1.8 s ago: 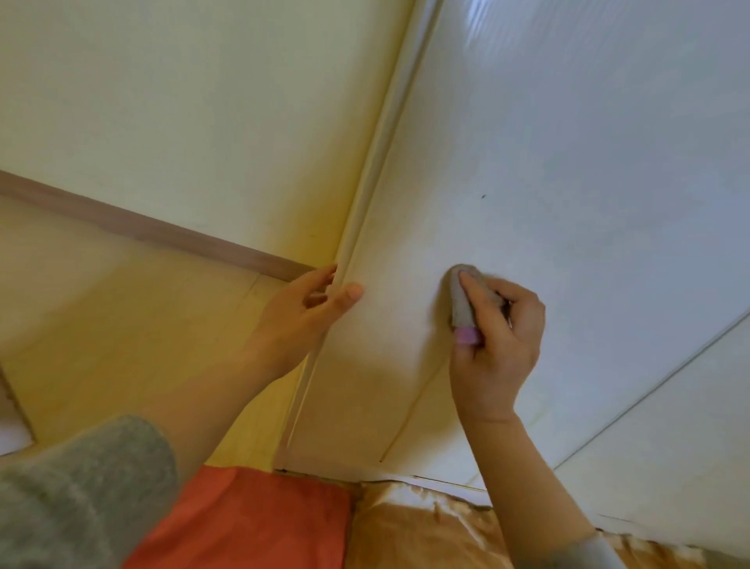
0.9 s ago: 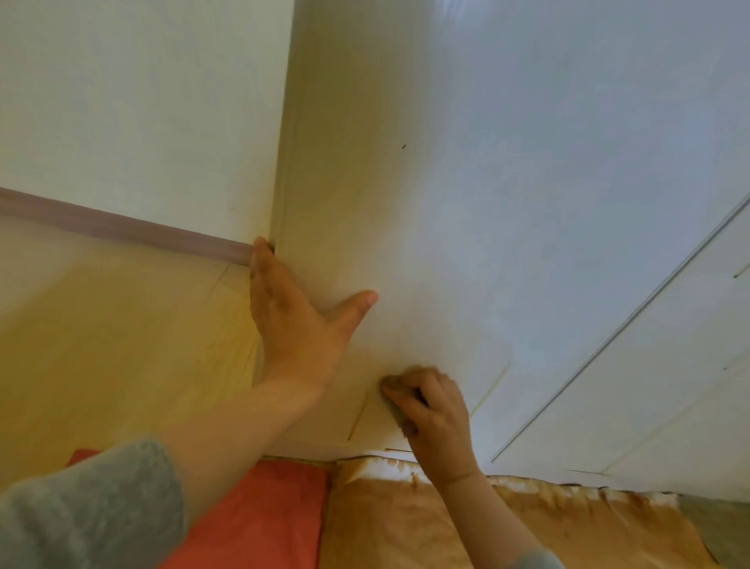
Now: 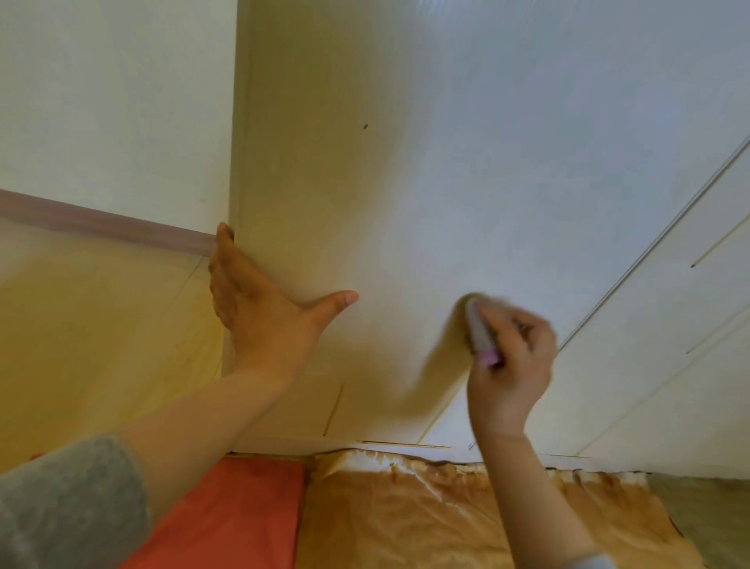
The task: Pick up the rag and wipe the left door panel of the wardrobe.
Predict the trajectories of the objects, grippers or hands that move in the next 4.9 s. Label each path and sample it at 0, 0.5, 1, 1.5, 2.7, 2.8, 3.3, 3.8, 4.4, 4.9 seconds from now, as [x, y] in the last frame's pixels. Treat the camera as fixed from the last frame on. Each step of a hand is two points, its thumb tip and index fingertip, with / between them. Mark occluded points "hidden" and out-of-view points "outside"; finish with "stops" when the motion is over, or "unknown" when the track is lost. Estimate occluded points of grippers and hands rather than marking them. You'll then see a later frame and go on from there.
gray and purple rag: [482, 328] [434, 392] [441, 426] [523, 368] [332, 444] [323, 429] [235, 409] [307, 380] [353, 381] [396, 399]
left hand: [354, 287]/[223, 218] [354, 288]/[225, 220] [355, 287]/[224, 220] [355, 288]/[225, 222] [240, 303]/[253, 279] [240, 305]/[252, 279] [225, 299]/[244, 283] [250, 330]/[244, 278] [305, 347]/[243, 282] [310, 348]/[224, 307]
right hand: [493, 328]/[482, 304] [455, 408]/[431, 381] [453, 430]/[440, 422] [535, 368]/[541, 359] [330, 440]/[325, 427] [322, 414]/[317, 407] [243, 392]/[235, 387] [319, 371]/[308, 358] [382, 375]/[356, 360] [409, 399]/[398, 382]

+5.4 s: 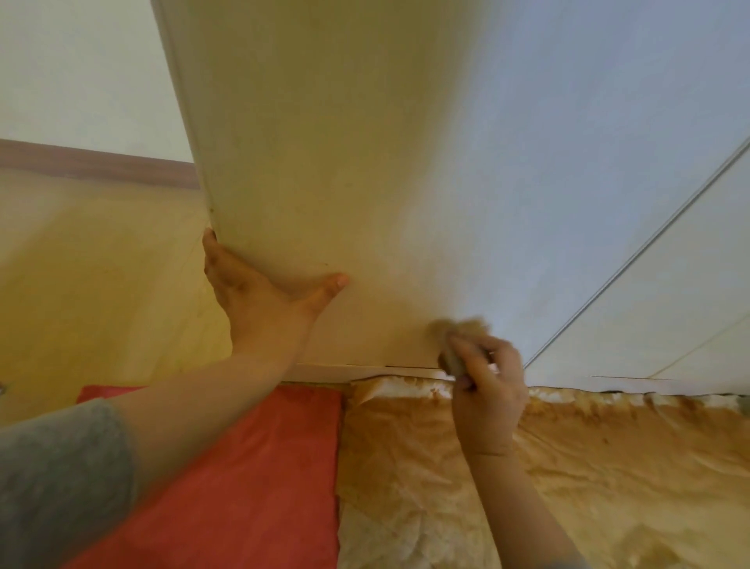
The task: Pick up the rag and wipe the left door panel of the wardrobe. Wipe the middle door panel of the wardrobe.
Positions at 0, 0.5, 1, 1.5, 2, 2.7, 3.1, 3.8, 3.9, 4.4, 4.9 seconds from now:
gray and purple rag: [456, 350] [441, 389] [508, 376] [505, 378] [444, 376] [317, 373] [245, 372] [314, 437] [344, 449] [477, 412] hidden
left hand: [346, 273]/[206, 225] [345, 271]/[205, 226] [345, 270]/[209, 227] [304, 297]/[228, 232] [270, 319]/[227, 235] [198, 341]/[177, 267] [154, 373]/[129, 304] [193, 427]/[195, 381] [223, 421]/[232, 379] [337, 383]/[343, 356] outside
right hand: [473, 358]/[459, 334] [455, 387]/[457, 388] [518, 378]/[520, 375] [513, 382]/[521, 372] [451, 378]/[456, 363] [322, 379]/[308, 371] [244, 365]/[239, 354] [321, 429]/[306, 425] [354, 440]/[342, 434] [483, 409]/[475, 397] unknown

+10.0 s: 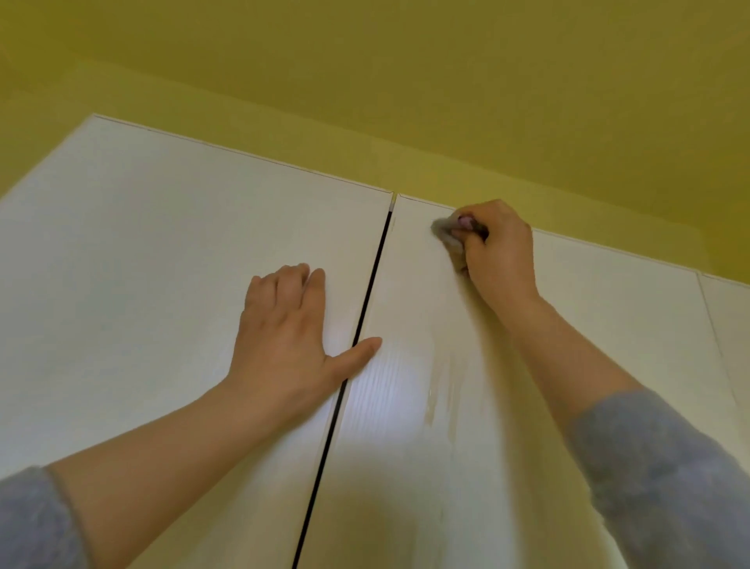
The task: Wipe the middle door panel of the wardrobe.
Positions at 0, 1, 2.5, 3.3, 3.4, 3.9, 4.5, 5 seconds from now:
gray and purple rag: [455, 236] [517, 286] [646, 256] [665, 282] [651, 304] [685, 318] [702, 457] [518, 414]
left hand: [373, 334]/[317, 265] [407, 374]/[318, 265] [433, 387]/[345, 282] [434, 388]/[344, 283] [431, 388]/[344, 282] [434, 389]/[343, 282] [424, 390]/[344, 291] [302, 477]/[293, 378]
right hand: [473, 236]/[452, 233] [539, 279]/[515, 269] [662, 245]/[642, 242] [689, 277]/[670, 274] [671, 303]/[650, 292] [710, 316]/[691, 310] [711, 442]/[703, 429] [531, 397]/[514, 384]

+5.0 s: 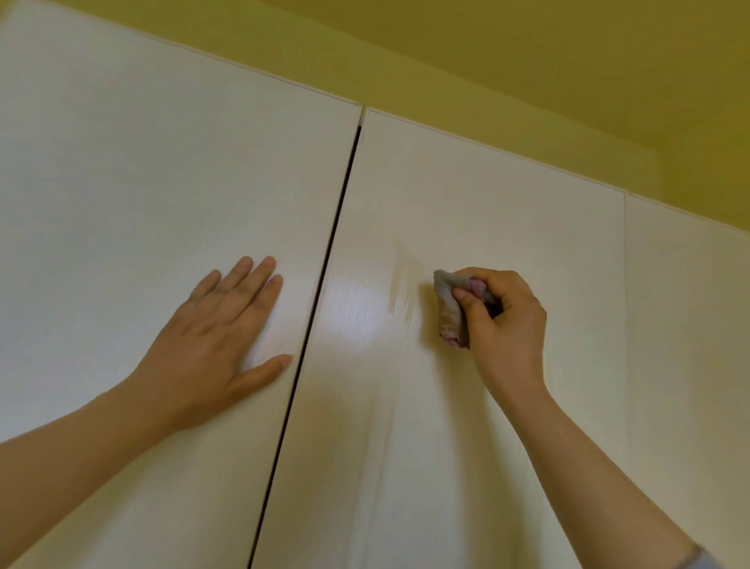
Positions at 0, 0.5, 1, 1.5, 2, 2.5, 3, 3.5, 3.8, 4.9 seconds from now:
gray and purple rag: [455, 303] [393, 203] [320, 340] [446, 217] [367, 365] [483, 246] [487, 338] [472, 369] [528, 341] [578, 345]
left hand: [287, 351]/[273, 281] [270, 358]/[265, 290] [261, 351]/[261, 288] [262, 351]/[262, 285] [269, 343]/[258, 286] [280, 343]/[258, 286] [279, 342]/[257, 285] [280, 341]/[256, 284] [310, 343]/[257, 290] [323, 351]/[259, 291]
right hand: [466, 290]/[453, 280] [407, 192]/[391, 183] [339, 327]/[318, 321] [462, 205]/[449, 199] [388, 346]/[362, 341] [502, 236]/[489, 232] [506, 338]/[488, 323] [490, 363]/[472, 351] [547, 334]/[527, 324] [598, 343]/[581, 333]

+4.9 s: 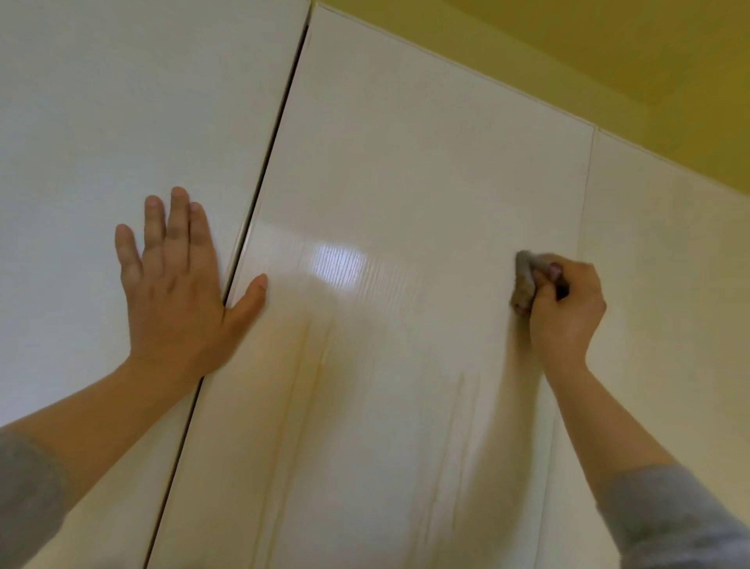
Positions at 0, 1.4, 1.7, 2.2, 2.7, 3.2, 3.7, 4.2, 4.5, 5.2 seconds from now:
gray and purple rag: [529, 279] [378, 334] [313, 239] [244, 392] [255, 387] [364, 299] [365, 417] [373, 433] [483, 351] [525, 368]
left hand: [259, 271]/[187, 203] [170, 340]/[135, 271] [150, 348]/[133, 276] [125, 361]/[120, 290] [144, 353]/[118, 291] [193, 355]/[136, 289] [246, 393]/[195, 320] stops
right hand: [547, 277]/[533, 267] [396, 319]/[377, 307] [334, 225]/[315, 221] [265, 377]/[246, 364] [277, 375]/[258, 356] [383, 289]/[369, 275] [388, 410]/[372, 388] [395, 420]/[377, 402] [505, 348]/[490, 332] [546, 369]/[535, 354]

